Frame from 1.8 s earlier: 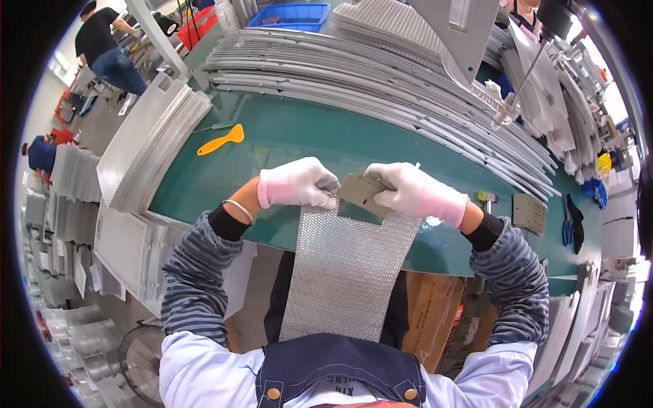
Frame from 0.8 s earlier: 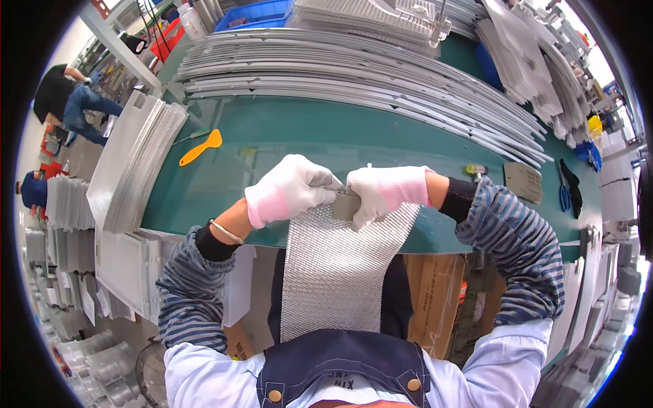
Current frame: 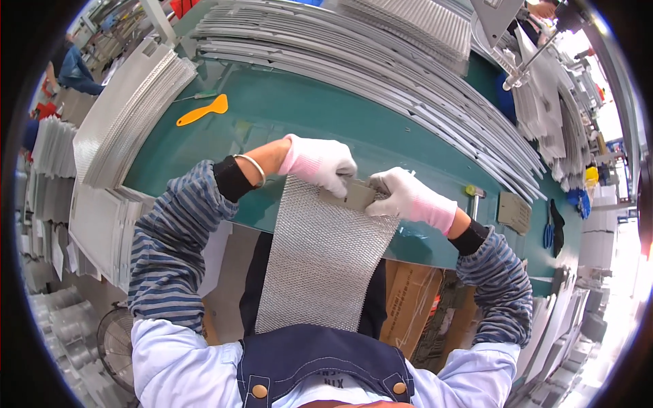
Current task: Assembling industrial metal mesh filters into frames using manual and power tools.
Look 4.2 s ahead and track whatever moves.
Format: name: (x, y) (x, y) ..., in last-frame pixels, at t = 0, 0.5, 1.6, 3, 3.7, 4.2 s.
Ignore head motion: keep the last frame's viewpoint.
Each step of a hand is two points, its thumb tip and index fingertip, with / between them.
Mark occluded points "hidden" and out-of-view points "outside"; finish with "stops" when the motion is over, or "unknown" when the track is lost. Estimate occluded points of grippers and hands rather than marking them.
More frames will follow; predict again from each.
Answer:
small olive-gray plate: (360, 195) (357, 188) (362, 178) (352, 190) stops
left hand: (340, 195)/(339, 183) (356, 184)/(353, 175) (364, 176)/(361, 166) (326, 175)/(329, 151) (325, 174)/(336, 173) (290, 168)/(307, 167)
right hand: (370, 214)/(367, 200) (367, 211)/(367, 193) (376, 204)/(374, 198) (357, 202)/(340, 157) (351, 212)/(343, 188) (457, 156)/(462, 146)

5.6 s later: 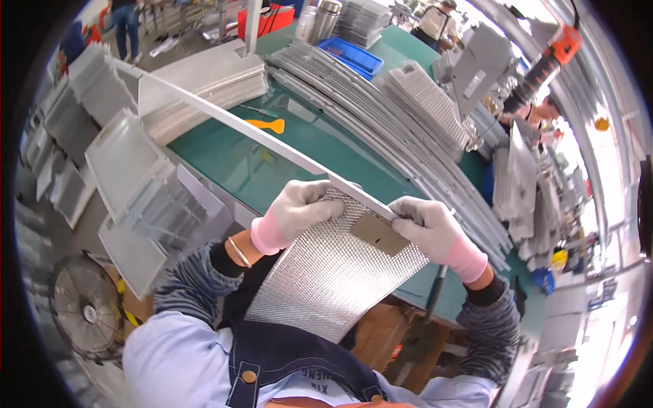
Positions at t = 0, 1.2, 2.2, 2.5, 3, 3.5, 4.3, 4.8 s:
silver metal mesh sheet: (332, 265) (345, 283) (335, 265) (344, 254) (350, 92) (317, 73) (314, 277) (344, 306)
small olive-gray plate: (380, 233) (396, 244) (384, 221) (388, 210) outside outside (397, 284) (411, 331)
aluminum frame strip: (306, 163) (331, 160) (315, 212) (333, 184) outside (201, 53) (363, 232) (362, 267)
left hand: (339, 210)/(352, 197) (363, 214)/(361, 196) (284, 279)/(288, 267) (325, 210)/(327, 214) (267, 18)/(287, 22) (215, 65)/(240, 54) (321, 254)/(319, 242) (321, 262)/(320, 250)
right hand: (396, 226)/(388, 219) (402, 241)/(403, 215) (384, 209)/(384, 205) (421, 231)/(416, 226) (425, 93)/(414, 94) (436, 127)/(437, 119) (348, 331)/(344, 310) (386, 288)/(390, 284)

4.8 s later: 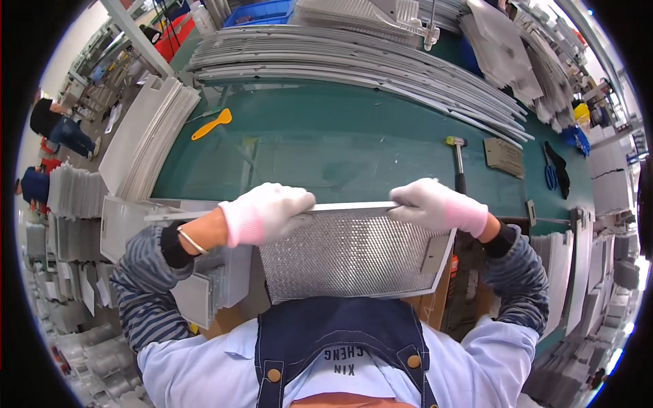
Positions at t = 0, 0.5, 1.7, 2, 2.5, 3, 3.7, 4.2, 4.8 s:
silver metal mesh sheet: (352, 253) (327, 258) (318, 180) (410, 110) (308, 216) (308, 231) (330, 232) (313, 231) (361, 194)
small olive-gray plate: (435, 254) (414, 252) (391, 157) hidden hidden hidden hidden hidden (327, 275)
aluminum frame strip: (352, 206) (288, 206) (298, 130) (371, 70) (253, 208) (246, 246) (264, 245) (253, 245) (308, 189)
left hand: (306, 222)/(301, 210) (274, 223)/(269, 217) (224, 145)/(254, 127) (346, 113)/(339, 94) (259, 151)/(244, 81) (332, 174)/(338, 153) (369, 176)/(362, 164) (348, 173)/(328, 160) (275, 147)/(258, 111)
right hand: (389, 215)/(395, 209) (301, 222)/(313, 215) (374, 204)/(359, 189) (398, 144)/(404, 125) (370, 145)/(366, 136) (368, 177)/(393, 126) (400, 164)/(420, 134) (374, 156)/(383, 141) (457, 152)/(442, 137)

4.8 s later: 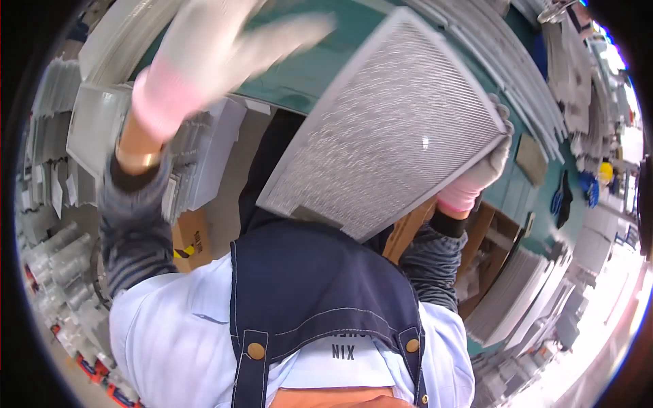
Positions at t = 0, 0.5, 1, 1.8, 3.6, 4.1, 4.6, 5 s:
silver metal mesh sheet: (386, 133) (457, 65) (418, 73) outside outside outside outside outside
small olive-gray plate: (316, 217) (332, 116) (270, 80) outside outside outside outside outside
aluminum frame strip: (321, 105) outside outside outside outside outside outside outside
black-handled mallet with yellow tip: hidden hidden hidden hidden (501, 153) (447, 112) (521, 92) (536, 44)
left hand: (307, 37)/outside (289, 77)/(298, 71) (299, 20)/(312, 23) (492, 88)/(501, 11) (452, 79)/(461, 24) (439, 54)/(446, 12) (443, 45)/(438, 20) (452, 44)/(439, 21)
right hand: (511, 139)/(506, 116) (592, 164)/(598, 132) (596, 227)/(610, 187) (487, 109)/(492, 91) (518, 132)/(513, 122) (471, 95)/(455, 94) (506, 78)/(499, 60) (501, 36)/(492, 20)

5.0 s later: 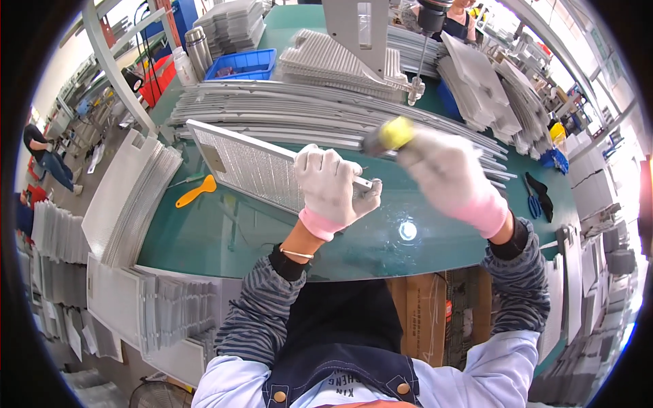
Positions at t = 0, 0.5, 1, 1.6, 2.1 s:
small olive-gray plate: (213, 158) (217, 155) (201, 163) (205, 162) (215, 151)
aluminum frame strip: (263, 145) (266, 144) (248, 147) (246, 143) (256, 136)
black-handled mallet with yellow tip: (418, 158) (436, 236) (436, 236) (436, 236) hidden
orange power screwdriver with gray screw feeder: (380, 26) (380, 26) (384, 13) (322, 52) (417, 61)
left hand: (373, 182)/(355, 173) (367, 185)/(354, 171) (367, 188)/(357, 171) (376, 190)/(376, 169) (383, 197)/(372, 182)
right hand: (395, 168)/(386, 155) (442, 158)/(441, 155) outside outside outside

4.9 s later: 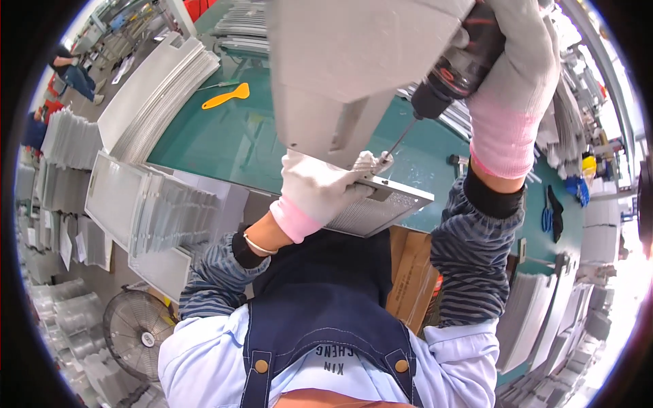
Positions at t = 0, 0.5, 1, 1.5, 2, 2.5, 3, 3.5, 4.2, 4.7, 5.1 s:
silver metal mesh sheet: (367, 214) (369, 212) (362, 229) (343, 212) (326, 196) (353, 164) (347, 176) (341, 186) (339, 185) (334, 180) (332, 177)
small olive-gray plate: (377, 194) hidden hidden hidden (283, 165) (266, 141) (271, 147) (274, 152) (277, 156) (286, 151) (286, 149)
aluminum frame strip: (398, 188) (408, 187) (394, 219) (375, 206) (359, 195) (362, 139) (347, 174) (353, 142) (355, 140) (358, 137) (392, 138)
black-handled mallet with yellow tip: (457, 168) (457, 168) (457, 168) (457, 168) (457, 168) (457, 168) (457, 168) (457, 168) (459, 196) (447, 191) (333, 115)
orange power screwdriver with gray screw feeder: (393, 51) (441, 61) (468, 105) (372, 138) hidden hidden hidden (443, 43) stops
left hand: (367, 191)/(362, 166) (372, 189)/(373, 158) (363, 176)/(368, 167) (354, 181)/(360, 167) (270, 158)/(276, 133) (250, 140)/(247, 129) (252, 150)/(253, 134) (263, 149)/(270, 137) (280, 136)/(283, 117) (283, 129)/(288, 109) (278, 127)/(285, 107)
right hand: outside (467, 27)/(452, 11) (429, 49)/(425, 26) (382, 78)/(349, 43) unknown

